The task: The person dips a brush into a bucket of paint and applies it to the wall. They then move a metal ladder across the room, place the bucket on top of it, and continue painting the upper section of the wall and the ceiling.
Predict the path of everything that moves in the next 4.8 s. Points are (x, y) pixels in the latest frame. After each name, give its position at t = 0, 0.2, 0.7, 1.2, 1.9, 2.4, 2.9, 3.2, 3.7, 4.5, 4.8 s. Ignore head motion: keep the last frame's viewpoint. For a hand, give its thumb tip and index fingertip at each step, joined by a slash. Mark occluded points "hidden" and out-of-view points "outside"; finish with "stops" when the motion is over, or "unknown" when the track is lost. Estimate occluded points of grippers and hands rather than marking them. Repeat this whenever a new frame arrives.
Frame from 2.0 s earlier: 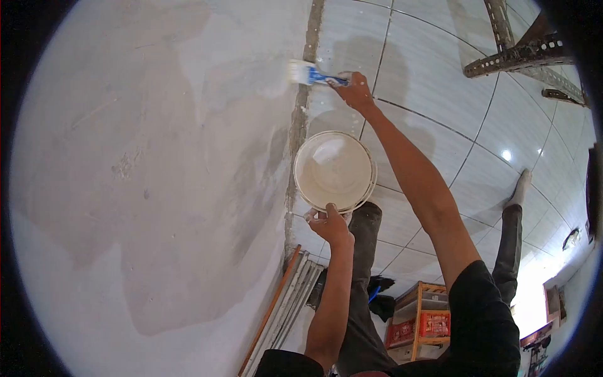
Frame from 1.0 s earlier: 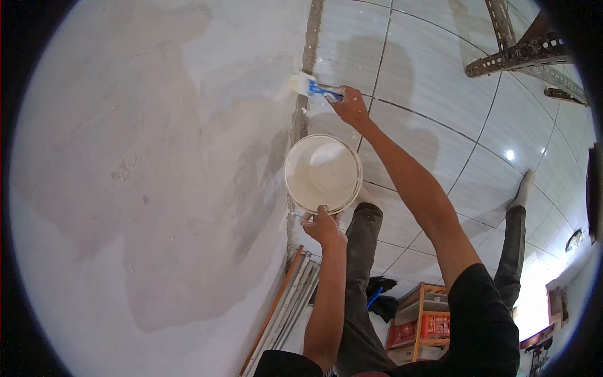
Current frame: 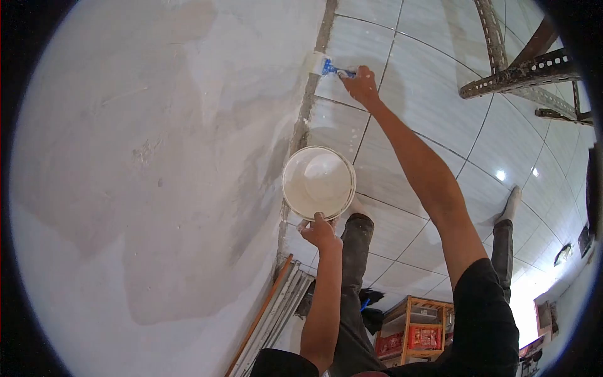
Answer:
blue-handled paintbrush: (330, 68) (305, 55) (293, 41) (277, 61) (300, 83) outside hidden hidden hidden hidden hidden
white plastic paint bucket: (319, 184) (321, 184) (332, 181) (337, 178) (367, 187) (450, 334) hidden hidden hidden hidden hidden
left hand: (320, 212)/(309, 216) (321, 211)/(309, 215) (331, 210)/(318, 212) (337, 209)/(325, 213) (359, 218)/(337, 214) (399, 360)/(376, 345) unknown
right hand: (334, 74)/(340, 76) (314, 58)/(324, 61) (316, 62)/(311, 55) (290, 71)/(303, 74) (317, 91)/(329, 92) outside/(515, 367) unknown

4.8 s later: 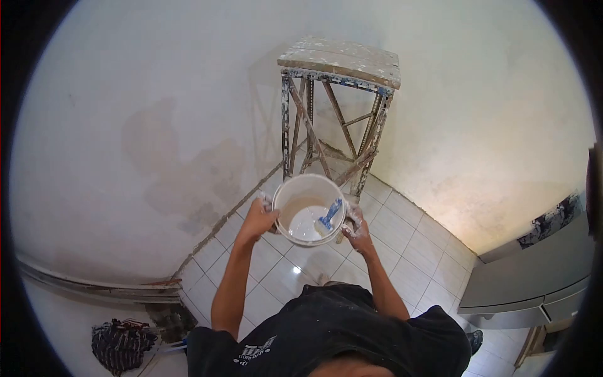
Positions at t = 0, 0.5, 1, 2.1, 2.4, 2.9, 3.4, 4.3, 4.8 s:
blue-handled paintbrush: (328, 218) (371, 67) (369, 33) (367, 31) (364, 30) stops
white plastic paint bucket: (309, 210) (343, 75) (346, 45) stops
left hand: (279, 212)/(274, 203) (315, 47)/(312, 48) (321, 16)/(322, 21) (281, 82)/(285, 92) stops
right hand: (339, 227)/(344, 207) (362, 81)/(377, 61) (354, 37)/(370, 29) (393, 112)/(394, 117) (389, 126)/(396, 119) (389, 122)/(394, 125) (395, 115)/(393, 117) (395, 114)/(394, 117) (396, 119)/(390, 121)

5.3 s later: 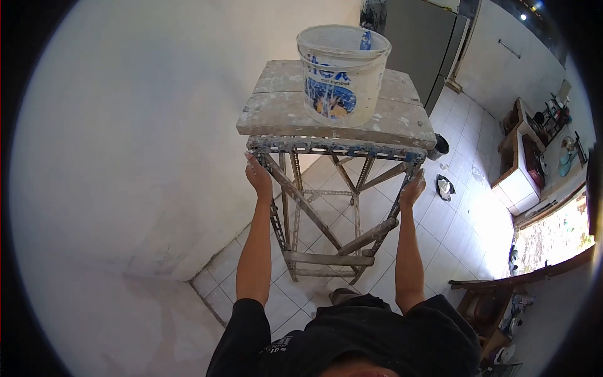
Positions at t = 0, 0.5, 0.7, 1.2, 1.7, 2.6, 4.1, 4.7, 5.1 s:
blue-handled paintbrush: (366, 42) (364, 42) (363, 43) (363, 43) (320, 67) (239, 325) (170, 242) (169, 248) (186, 215)
white plastic paint bucket: (342, 76) (346, 75) (345, 74) (342, 76) (315, 65) (238, 317) (173, 250) (190, 256) (177, 248)
left hand: (250, 154)/(258, 171) (249, 156)/(259, 171) (248, 156)/(259, 169) (307, 28)/(310, 37) (258, 76)/(243, 69) (235, 342)/(223, 336) (150, 259)/(149, 250) (166, 262)/(161, 251) (159, 256)/(160, 251)
right hand: (411, 176)/(417, 169) (412, 174)/(420, 166) (412, 170)/(415, 167) (419, 46)/(412, 43) (369, 50)/(354, 43) (243, 330)/(235, 326) (171, 241)/(180, 242) (171, 247)/(178, 251) (189, 223)/(192, 222)

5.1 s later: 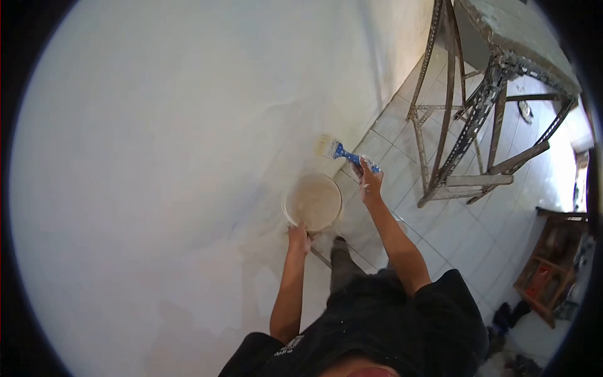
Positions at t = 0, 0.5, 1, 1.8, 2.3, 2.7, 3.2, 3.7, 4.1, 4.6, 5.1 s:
blue-handled paintbrush: (345, 154) (329, 144) (315, 122) (313, 129) (324, 153) (308, 156) (300, 168) (328, 185) (360, 244) (351, 252) (319, 244)
white plastic paint bucket: (313, 203) (302, 199) (305, 199) (314, 203) (331, 209) (338, 213) (334, 215) (338, 211) (353, 244) (349, 265) (316, 252)
left hand: (304, 224)/(299, 216) (293, 214)/(289, 210) (298, 216)/(294, 211) (309, 218)/(305, 216) (331, 221)/(326, 221) (339, 222)/(333, 223) (337, 222)/(332, 221) (337, 222)/(333, 222) (358, 259)/(346, 257) (360, 281)/(346, 283) (323, 268)/(314, 266)
right hand: (364, 164)/(362, 161) (338, 149)/(339, 151) (327, 125)/(325, 126) (323, 133)/(323, 134) (330, 157)/(332, 155) (316, 164)/(316, 160) (309, 170)/(307, 167) (337, 193)/(339, 187) (361, 249)/(358, 244) (352, 258)/(352, 255) (335, 241)/(335, 237)

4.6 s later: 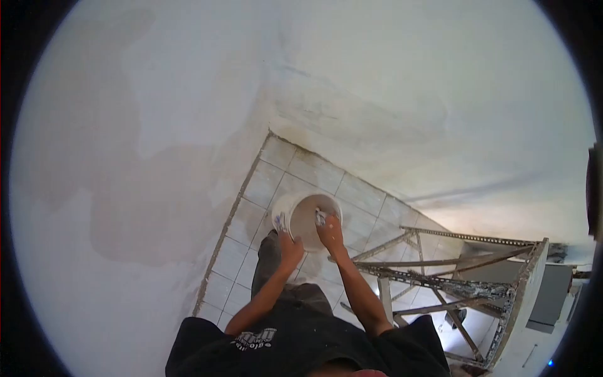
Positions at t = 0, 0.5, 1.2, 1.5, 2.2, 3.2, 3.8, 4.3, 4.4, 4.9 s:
blue-handled paintbrush: (320, 217) (323, 181) (313, 151) (319, 131) (317, 135) (317, 126) (322, 145) (337, 141) (333, 147) (338, 144)
white plastic paint bucket: (308, 220) (309, 180) (287, 159) (283, 166) (281, 159) (280, 164) (285, 164) (291, 167) (291, 168) (285, 167)
left hand: (295, 239)/(285, 224) (297, 194)/(289, 182) (279, 165)/(275, 163) (277, 174)/(273, 171) (273, 169)/(269, 165) (273, 172)/(269, 169) (277, 172)/(273, 170) (282, 174)/(278, 172) (281, 174)/(278, 171) (277, 175)/(272, 169)
right hand: (317, 220)/(319, 219) (336, 197)/(336, 196) (310, 160)/(312, 160) (314, 141)/(317, 139) (313, 141)/(311, 142) (313, 134)/(312, 133) (318, 149)/(315, 151) (333, 148)/(332, 147) (329, 153)/(327, 153) (335, 148)/(333, 149)

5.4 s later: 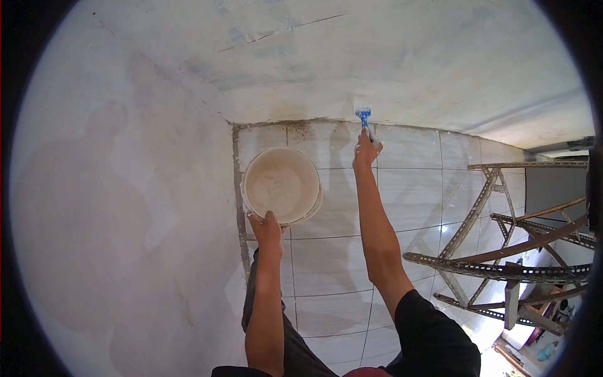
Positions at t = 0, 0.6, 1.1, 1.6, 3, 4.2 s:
blue-handled paintbrush: (364, 119) (296, 80) (279, 108) (246, 81) (267, 191) (230, 101)
white plastic paint bucket: (281, 187) (262, 191) (248, 190) (243, 189) (256, 190) (246, 183)
left hand: (271, 212)/(257, 203) (255, 216)/(241, 206) (240, 217)/(222, 206) (238, 217)/(223, 206) (253, 220)/(231, 202) (246, 207)/(236, 204)
right hand: (366, 127)/(362, 129) (298, 102)/(298, 102) (281, 121)/(280, 125) (249, 101)/(249, 104) (276, 196)/(279, 188) (238, 124)/(243, 119)

